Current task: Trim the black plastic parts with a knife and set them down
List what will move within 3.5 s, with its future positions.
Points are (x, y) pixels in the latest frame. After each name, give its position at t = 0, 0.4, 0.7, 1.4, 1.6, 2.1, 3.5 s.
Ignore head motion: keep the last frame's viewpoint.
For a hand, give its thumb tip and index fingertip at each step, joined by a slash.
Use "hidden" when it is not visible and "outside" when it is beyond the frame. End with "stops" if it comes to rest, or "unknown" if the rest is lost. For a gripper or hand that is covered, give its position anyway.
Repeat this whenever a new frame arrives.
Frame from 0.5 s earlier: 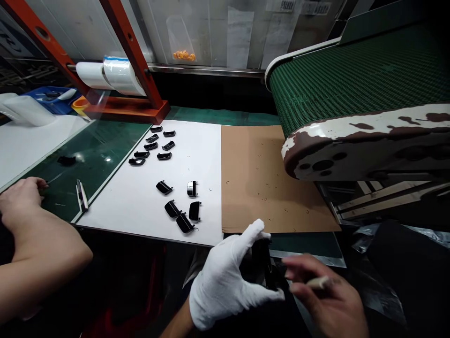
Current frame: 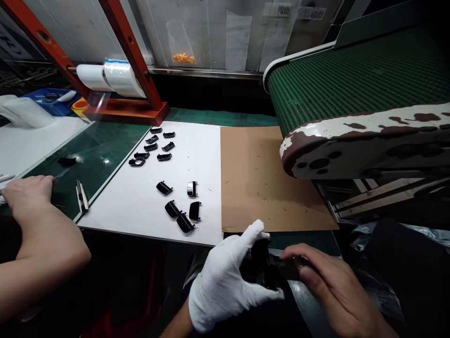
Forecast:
craft knife with cream handle: (299, 261) (281, 257) (281, 258) (281, 258) (281, 258) (278, 257) hidden
glossy black plastic part: (260, 263) (262, 267) (262, 268) (263, 269) (264, 271) (263, 266) (255, 249)
left hand: (285, 303)/(261, 221) (294, 309)/(265, 224) (293, 313)/(266, 226) (292, 311)/(266, 229) (269, 266)/(266, 240) (291, 306)/(264, 226) (274, 282)/(251, 220)
right hand: (301, 274)/(284, 265) (272, 318)/(287, 279) (270, 316)/(274, 272) (277, 325)/(276, 270) (280, 334)/(276, 269) (276, 314)/(270, 261) (258, 283)/(265, 276)

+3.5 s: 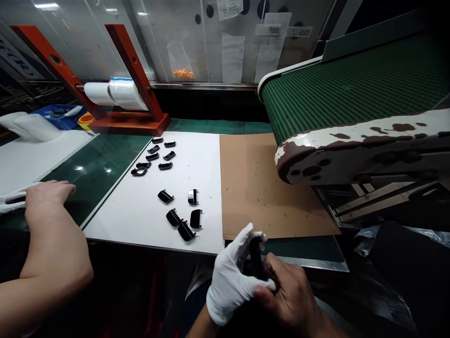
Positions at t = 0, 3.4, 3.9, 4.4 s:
craft knife with cream handle: hidden hidden (304, 284) (315, 294)
glossy black plastic part: (256, 257) (208, 184) stops
glossy black plastic part: hidden hidden (267, 284) (273, 271)
glossy black plastic part: hidden hidden (281, 279) (315, 269)

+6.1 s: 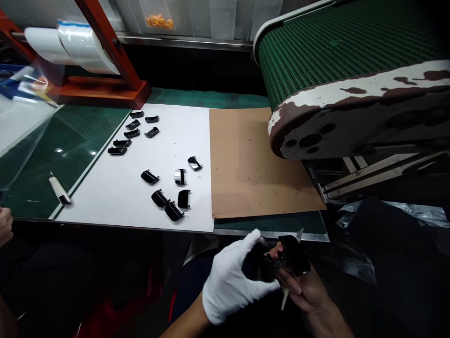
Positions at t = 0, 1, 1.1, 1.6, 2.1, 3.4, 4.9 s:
craft knife with cream handle: (291, 272) (257, 313) (259, 315) (297, 263) (323, 263) (284, 250) hidden
glossy black plastic part: (256, 262) (265, 262) (265, 262) (254, 267) (237, 240) (226, 195) (226, 195)
glossy black plastic part: (294, 255) (286, 261) (285, 262) (288, 258) (299, 249) (254, 254) hidden
black plastic sprue: (274, 260) (275, 253) (275, 253) (271, 263) (293, 271) (274, 246) hidden
left hand: (277, 282)/(261, 230) (282, 285)/(266, 230) (285, 287)/(267, 231) (274, 289)/(277, 252) (251, 249)/(249, 216) (276, 279)/(257, 219) (280, 313)/(285, 292)
right hand: (281, 256)/(274, 257) (277, 262)/(251, 269) (273, 264)/(252, 269) (278, 263)/(275, 263) (301, 258)/(296, 259) (268, 244)/(262, 248) unknown

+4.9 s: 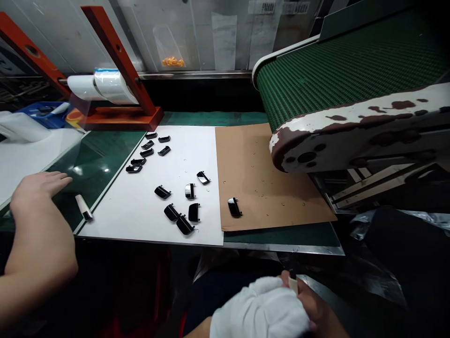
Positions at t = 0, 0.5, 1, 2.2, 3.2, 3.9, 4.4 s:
glossy black plastic part: hidden (275, 277) (259, 256) (265, 275) (264, 269) (266, 266) (265, 272)
left hand: (298, 330)/(301, 308) (266, 280)/(273, 263) (284, 274)/(270, 226) (303, 315)/(276, 239) (292, 301)/(267, 234) (293, 295)/(267, 233) (290, 323)/(263, 234)

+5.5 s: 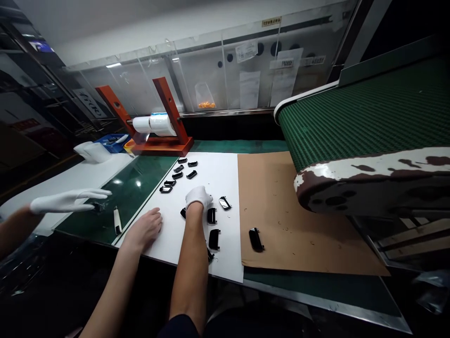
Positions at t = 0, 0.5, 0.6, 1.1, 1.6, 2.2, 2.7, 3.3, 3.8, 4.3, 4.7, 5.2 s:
craft knife with cream handle: hidden hidden hidden outside outside outside outside (360, 316) outside (325, 324) hidden hidden
glossy black plastic part: (256, 240) (258, 240) (258, 238) (300, 307) (314, 335) (313, 335) (313, 329) (308, 328) (305, 332) outside (312, 337) (307, 324)
left hand: (172, 217)/(174, 210) (178, 221)/(179, 212) (182, 219)/(183, 210) (288, 296)/(285, 268) outside/(312, 276) outside/(311, 275) outside/(310, 272) outside/(303, 272) outside/(303, 279) outside/(312, 287) outside/(306, 281) outside/(300, 276)

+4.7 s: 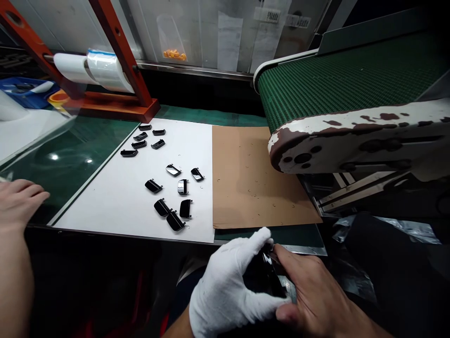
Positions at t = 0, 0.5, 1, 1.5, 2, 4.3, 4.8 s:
craft knife with cream handle: hidden hidden hidden (292, 263) (315, 267) hidden hidden
glossy black plastic part: (266, 272) (264, 265) (262, 260) (270, 264) (275, 263) hidden hidden
left hand: (296, 307)/(268, 229) (292, 293)/(263, 228) (288, 287)/(259, 225) (300, 317)/(270, 225) (297, 312)/(274, 227) outside unknown
right hand: (285, 324)/(264, 268) (277, 300)/(260, 262) (273, 291)/(272, 277) (317, 308)/(282, 278) (326, 272)/(297, 278) unknown

